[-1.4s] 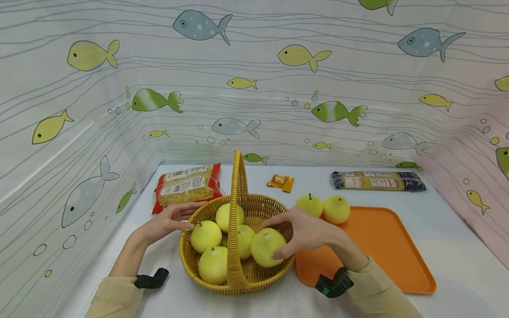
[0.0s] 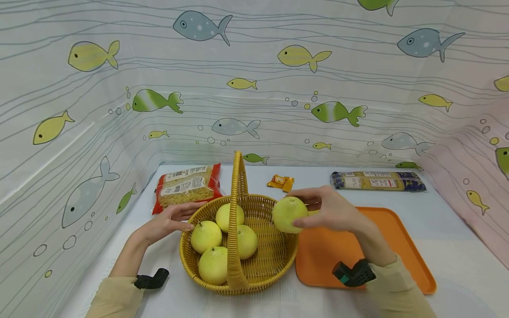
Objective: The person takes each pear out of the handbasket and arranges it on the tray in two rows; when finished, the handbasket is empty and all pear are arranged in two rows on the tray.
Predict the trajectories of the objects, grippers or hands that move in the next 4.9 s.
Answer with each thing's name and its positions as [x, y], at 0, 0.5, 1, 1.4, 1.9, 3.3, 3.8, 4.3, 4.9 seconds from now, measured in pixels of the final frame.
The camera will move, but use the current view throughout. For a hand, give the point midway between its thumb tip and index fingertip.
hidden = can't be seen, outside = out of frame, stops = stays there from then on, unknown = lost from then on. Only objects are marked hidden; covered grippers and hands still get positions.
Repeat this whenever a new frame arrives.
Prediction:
yellow pear: [289, 215] [302, 206] [317, 199] [333, 193] [354, 194] [366, 195] [367, 199] [367, 202] [365, 207]
right hand: [286, 211] [297, 203] [313, 192] [331, 186] [353, 187] [365, 190] [367, 193] [367, 196] [364, 201]

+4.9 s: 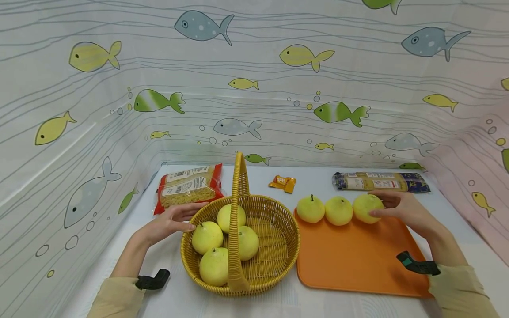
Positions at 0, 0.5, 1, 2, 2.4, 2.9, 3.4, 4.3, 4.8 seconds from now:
right hand: [366, 203] [365, 206] [365, 206] [365, 208] [365, 208] [364, 208] [366, 204] [365, 187] [353, 186]

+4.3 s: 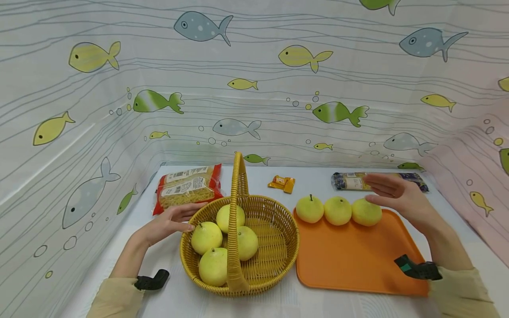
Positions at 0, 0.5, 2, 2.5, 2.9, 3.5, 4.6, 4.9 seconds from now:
right hand: [364, 187] [352, 186] [274, 208] [255, 217] [244, 226] [238, 233] [238, 240] [238, 242]

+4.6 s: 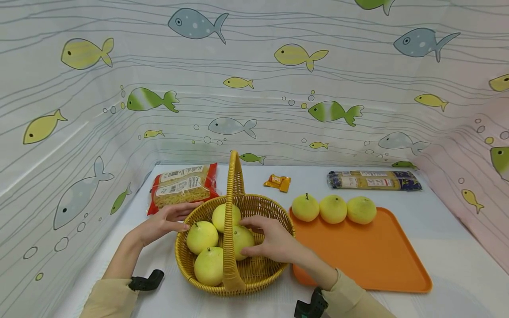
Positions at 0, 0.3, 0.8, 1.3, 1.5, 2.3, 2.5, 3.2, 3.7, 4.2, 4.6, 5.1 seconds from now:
yellow pear: [239, 243] [240, 244] [241, 245] [242, 249] [242, 249] [243, 249] [243, 249] [244, 247] [245, 242] [254, 231] [257, 229] [262, 226]

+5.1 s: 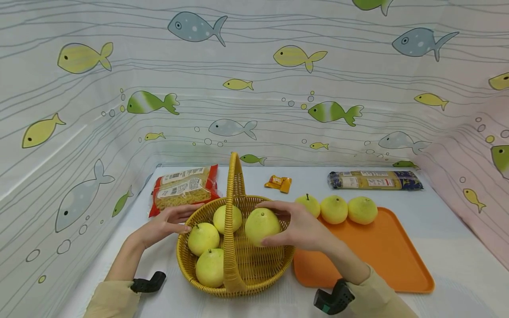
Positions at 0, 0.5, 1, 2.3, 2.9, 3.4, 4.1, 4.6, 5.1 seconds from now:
yellow pear: [262, 227] [268, 222] [277, 218] [315, 196] [332, 190] [351, 192] [377, 193] [390, 197] [395, 201]
right hand: [254, 225] [260, 219] [270, 215] [310, 192] [327, 184] [346, 186] [374, 188] [390, 191] [396, 196]

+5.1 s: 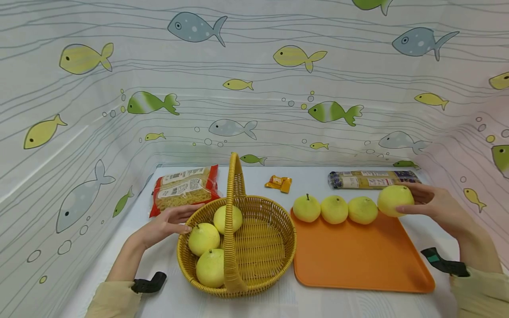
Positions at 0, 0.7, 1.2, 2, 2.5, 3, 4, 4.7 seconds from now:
yellow pear: [395, 201] [393, 208] [391, 210] [391, 211] [391, 211] [390, 210] stops
right hand: [396, 196] [392, 204] [388, 206] [387, 208] [386, 207] [388, 207] [393, 175] [349, 181]

